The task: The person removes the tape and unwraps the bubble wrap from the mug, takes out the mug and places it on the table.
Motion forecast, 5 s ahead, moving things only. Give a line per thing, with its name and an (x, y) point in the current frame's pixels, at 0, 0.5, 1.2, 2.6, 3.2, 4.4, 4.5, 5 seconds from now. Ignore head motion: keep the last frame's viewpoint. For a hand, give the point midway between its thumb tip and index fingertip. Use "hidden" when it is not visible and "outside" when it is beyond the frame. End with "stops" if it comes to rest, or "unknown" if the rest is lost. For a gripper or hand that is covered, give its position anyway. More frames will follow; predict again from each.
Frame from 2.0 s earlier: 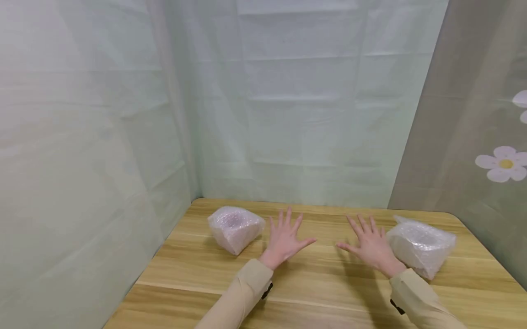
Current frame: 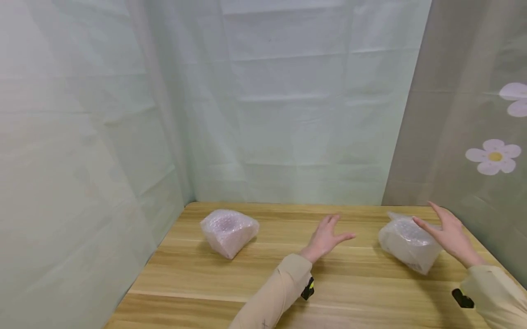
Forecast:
white ceramic mug: (409, 241) (409, 241) (409, 241) (407, 242) (398, 242) (376, 241) (373, 241) (364, 240)
clear bubble wrap sheet: (410, 244) (410, 244) (410, 244) (407, 243) (400, 242) (377, 242) (375, 241) (364, 241)
left hand: (340, 224) (350, 227) (368, 231) (380, 233) (373, 234) (350, 233) (348, 233) (338, 232)
right hand: (418, 210) (430, 216) (437, 224) (426, 232) (417, 235) (394, 234) (393, 234) (381, 234)

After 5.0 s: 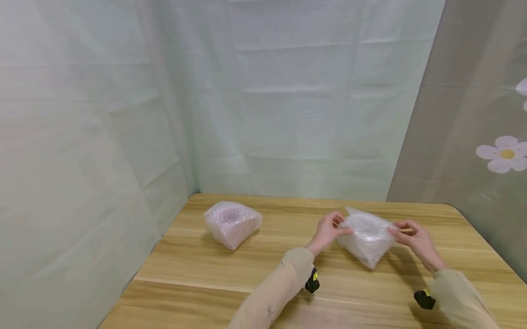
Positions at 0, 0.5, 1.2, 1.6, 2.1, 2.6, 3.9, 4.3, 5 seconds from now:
white ceramic mug: (366, 237) (355, 236) (340, 235) (334, 235) (328, 236) (323, 236) stops
clear bubble wrap sheet: (367, 239) (356, 238) (341, 236) (335, 236) (329, 236) stops
left hand: (341, 227) (329, 227) (314, 225) (308, 225) (302, 226) (298, 226) (297, 226) (296, 225) (295, 233)
right hand: (385, 230) (373, 229) (359, 228) (354, 228) (347, 229) (342, 230) (330, 223) stops

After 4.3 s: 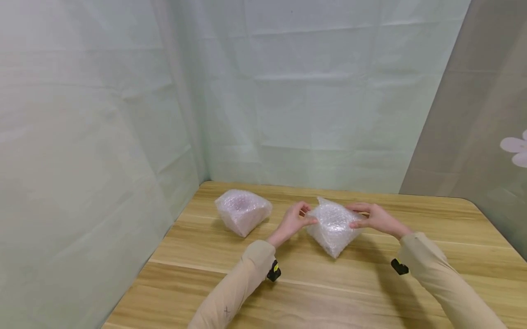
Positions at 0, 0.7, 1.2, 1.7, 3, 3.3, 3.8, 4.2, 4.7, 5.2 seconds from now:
left hand: (306, 216) (304, 224) (312, 229) stops

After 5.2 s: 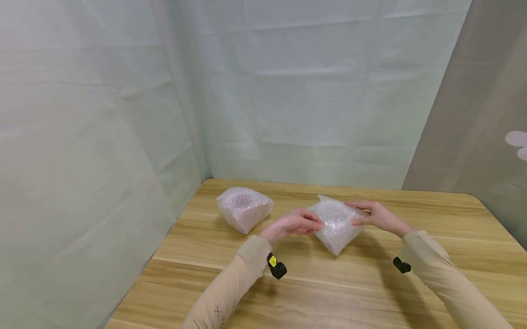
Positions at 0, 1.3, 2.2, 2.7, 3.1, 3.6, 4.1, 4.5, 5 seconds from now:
left hand: (313, 227) (300, 203) (310, 207) stops
right hand: (340, 214) (343, 212) (343, 212) (343, 215) (343, 210) (346, 203) (354, 198) (358, 196) (366, 192)

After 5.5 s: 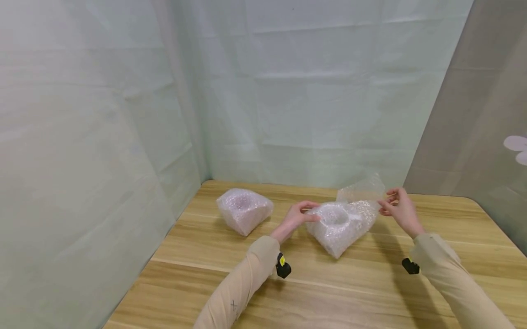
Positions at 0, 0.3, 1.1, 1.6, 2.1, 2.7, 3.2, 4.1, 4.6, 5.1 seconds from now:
left hand: (312, 212) (312, 212) (311, 212) (310, 213) (313, 213) (315, 216) (316, 215) (302, 197) (297, 196) (297, 200)
right hand: (375, 198) (372, 203) (350, 210) (342, 216) stops

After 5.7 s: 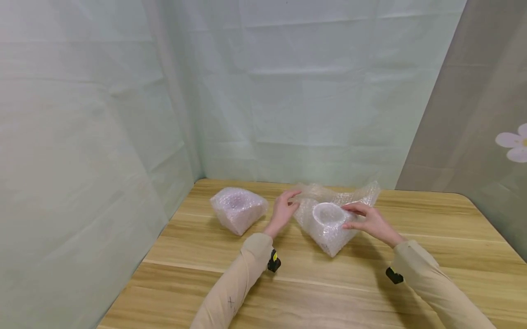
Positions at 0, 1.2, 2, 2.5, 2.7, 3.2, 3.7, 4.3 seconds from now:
clear bubble wrap sheet: (333, 219) (332, 221) (332, 221) (333, 221) (333, 220) (334, 221) (338, 222) (346, 226)
left hand: (291, 198) (307, 205) (309, 211) stops
right hand: (335, 218) (335, 217) (335, 213) (330, 207) (327, 207) (333, 205) (349, 210) (367, 219)

